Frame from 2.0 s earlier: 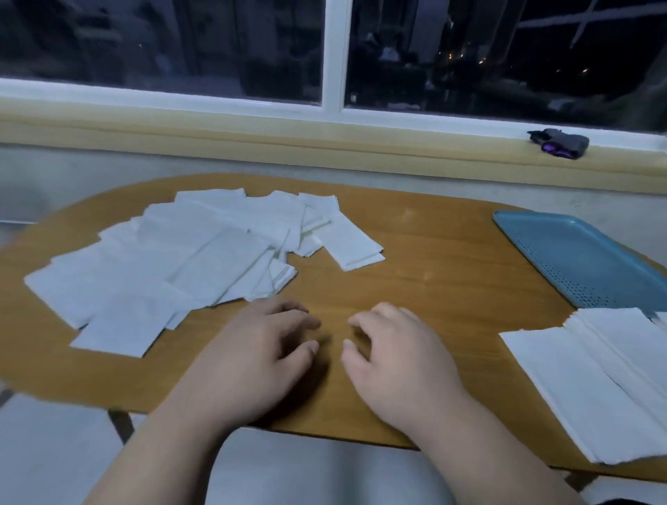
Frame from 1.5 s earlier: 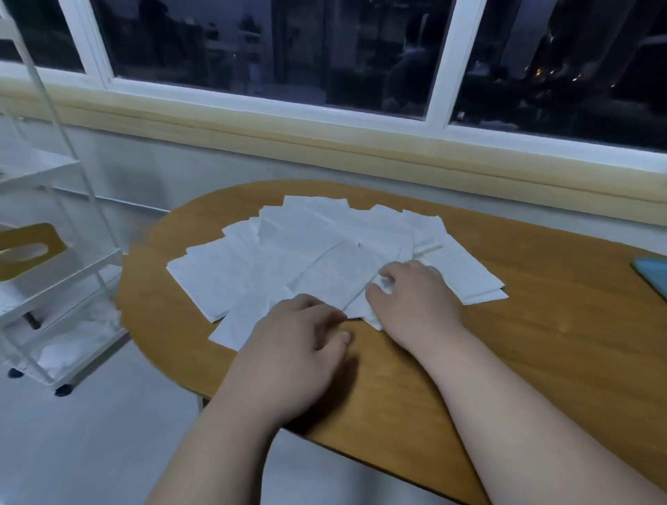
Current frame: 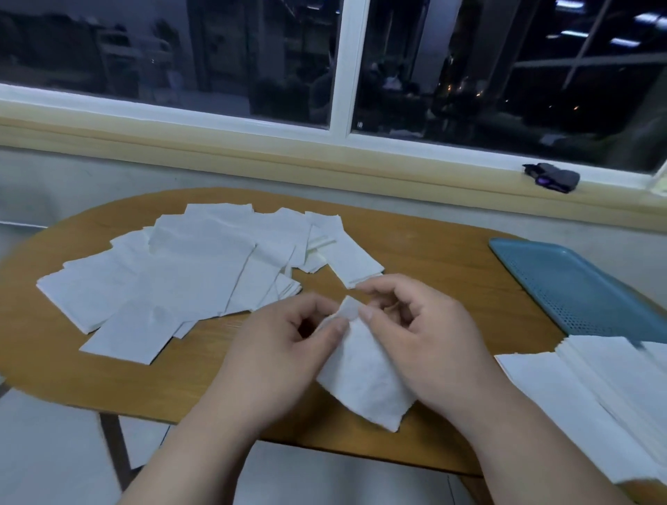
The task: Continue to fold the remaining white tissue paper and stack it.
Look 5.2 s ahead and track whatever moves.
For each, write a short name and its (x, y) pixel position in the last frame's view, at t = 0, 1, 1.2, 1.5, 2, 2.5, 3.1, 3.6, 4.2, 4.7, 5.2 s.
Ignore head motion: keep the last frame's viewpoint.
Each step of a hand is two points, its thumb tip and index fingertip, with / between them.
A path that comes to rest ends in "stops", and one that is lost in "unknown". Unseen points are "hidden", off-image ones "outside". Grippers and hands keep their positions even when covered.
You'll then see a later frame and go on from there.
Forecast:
white tissue paper: (363, 370) (354, 396) stops
white tissue paper: (258, 275) (258, 275) (258, 275) (258, 275) (252, 259) (247, 260) (287, 322) (413, 405) (445, 423) (442, 435) (465, 408)
left hand: (343, 318)/(352, 325) (237, 331)/(240, 305) (199, 325)/(203, 301) (177, 325)/(186, 297) (178, 320)/(183, 296) (180, 311)/(175, 286) (242, 321)/(260, 321) (365, 387)/(378, 392) (409, 405)/(417, 350) (413, 419)/(427, 407) (424, 398)/(441, 404)
right hand: (360, 307)/(349, 288) (293, 314)/(285, 298) (245, 307)/(239, 293) (221, 297)/(221, 304) (208, 301)/(217, 305) (211, 298)/(222, 303) (336, 342)/(339, 351) (455, 408)/(462, 373) (486, 387)/(483, 346) (471, 479)/(459, 455) (506, 397)/(494, 399)

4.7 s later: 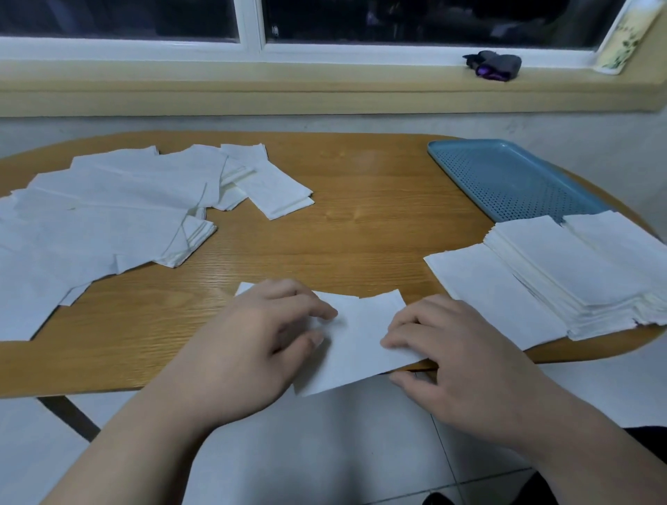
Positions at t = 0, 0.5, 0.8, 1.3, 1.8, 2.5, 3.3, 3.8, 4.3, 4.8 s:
white tissue paper: (356, 342) (366, 310) (322, 310) (298, 324) (298, 329) (306, 320) (321, 331) stops
white tissue paper: (274, 188) (274, 188) (274, 188) (274, 188) (274, 188) (274, 188) (270, 188) (274, 187) (279, 183) (334, 223)
left hand: (323, 333)/(339, 318) (323, 309)/(341, 311) (280, 272)/(283, 260) (252, 291)/(265, 263) (254, 306)/(260, 299) (267, 313)/(266, 299) (234, 249)/(235, 251) (236, 248)/(238, 250) (238, 248)/(241, 249) (275, 264)/(277, 262)
right hand: (389, 375)/(381, 356) (411, 291)/(398, 295) (365, 280)/(358, 264) (337, 299)/(326, 305) (342, 306)/(324, 299) (351, 298)/(337, 302) (297, 195)/(302, 195) (309, 191)/(309, 184) (312, 163)/(308, 165) (342, 214)/(332, 198)

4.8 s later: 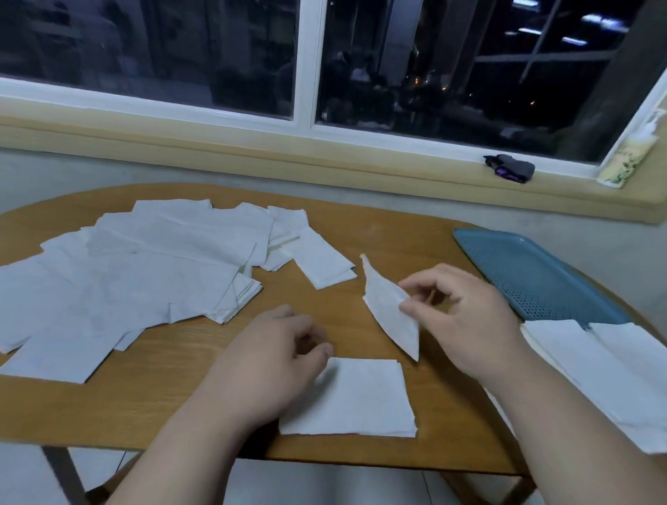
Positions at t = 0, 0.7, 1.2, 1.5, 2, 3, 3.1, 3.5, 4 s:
white tissue paper: (392, 310) (418, 403) (400, 397) (363, 393) (340, 399) (357, 403) (360, 404) (367, 413) (367, 413)
left hand: (330, 340)/(330, 337) (388, 388)/(403, 383) (378, 376)/(392, 376) (342, 371)/(330, 375) (316, 372)/(320, 328) (339, 397)/(345, 383) (333, 382)/(337, 369) (310, 342)/(313, 334) (304, 326)/(307, 318)
right hand: (398, 302)/(396, 290) (438, 456)/(442, 364) (453, 381)/(461, 389) (416, 365)/(410, 367) (388, 368)/(378, 335) (386, 382)/(382, 397) (385, 350)/(378, 362) (352, 262)/(352, 267) (353, 253)/(353, 261)

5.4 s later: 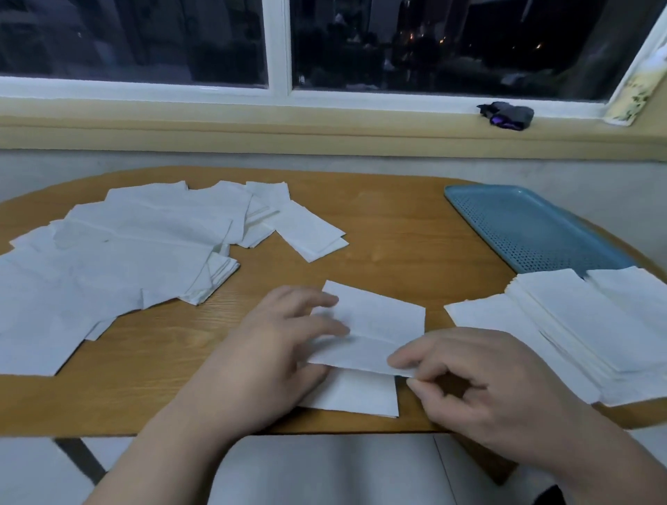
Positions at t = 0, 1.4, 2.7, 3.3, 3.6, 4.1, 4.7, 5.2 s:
white tissue paper: (370, 328) (392, 317) (332, 359) (329, 370) stops
left hand: (330, 367)/(356, 325) (359, 352)/(368, 309) (293, 341)/(307, 327) (293, 357)/(300, 340) (296, 359)/(298, 342) (283, 332)/(286, 322) (264, 300)/(269, 291) (261, 305)/(267, 294)
right hand: (412, 380)/(421, 387) (426, 343)/(431, 362) (371, 341)/(361, 345) (367, 351)/(357, 340) (379, 352)/(367, 349) (357, 294)/(345, 300) (313, 249)/(316, 251) (322, 245)/(316, 251)

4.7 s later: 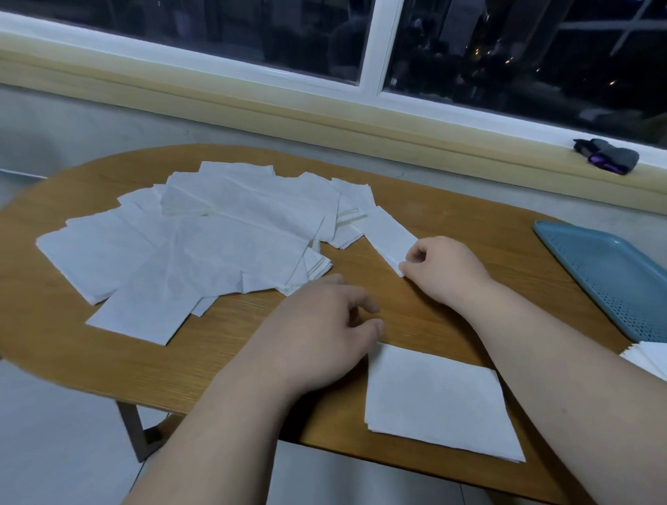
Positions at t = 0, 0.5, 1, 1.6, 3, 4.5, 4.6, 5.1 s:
white tissue paper: (392, 237) (394, 240) (442, 259) (469, 401) (447, 400) (441, 417) stops
white tissue paper: hidden hidden (395, 251) (395, 251) (395, 251) (392, 244) (393, 246) (414, 302)
left hand: (385, 316)/(382, 305) (383, 320)/(382, 308) (388, 316)/(380, 250) (449, 375)/(452, 297) (394, 382)/(407, 370) (391, 332)/(396, 322) (386, 327)/(390, 316) (403, 322)/(396, 228)
right hand: (405, 263)/(408, 266) (415, 260)/(409, 266) (464, 251)/(460, 256) (506, 352)/(514, 325) (497, 374)/(483, 325) (399, 271)/(404, 260) (403, 270)/(406, 266) (463, 304)/(460, 311)

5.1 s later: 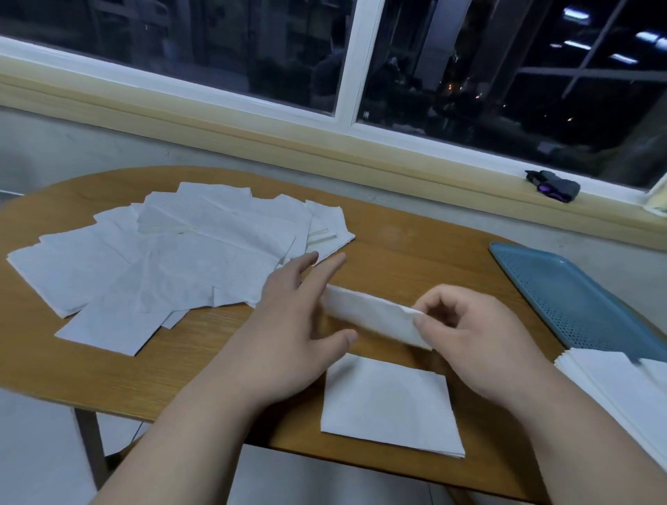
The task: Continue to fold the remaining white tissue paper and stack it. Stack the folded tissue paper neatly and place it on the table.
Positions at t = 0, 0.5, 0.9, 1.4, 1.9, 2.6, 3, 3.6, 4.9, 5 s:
white tissue paper: (375, 315) (446, 396) (433, 397) (405, 399) (394, 404) (402, 412) (445, 439) (597, 465) (614, 437) (611, 438)
left hand: (357, 330)/(351, 247) (387, 355)/(425, 309) (370, 343)/(406, 297) (358, 377)/(374, 367) (355, 390)/(365, 369) (370, 396)/(357, 374) (396, 377)/(407, 340) (525, 408)/(517, 341) (565, 414)/(555, 379) (562, 414)/(553, 382)
right hand: (410, 314)/(407, 320) (471, 357)/(459, 364) (456, 377)/(474, 318) (437, 383)/(423, 375) (428, 392)/(412, 377) (421, 393)/(403, 352) (450, 438)/(442, 368) (595, 464)/(581, 452) (635, 459)/(597, 443) (633, 460)/(598, 447)

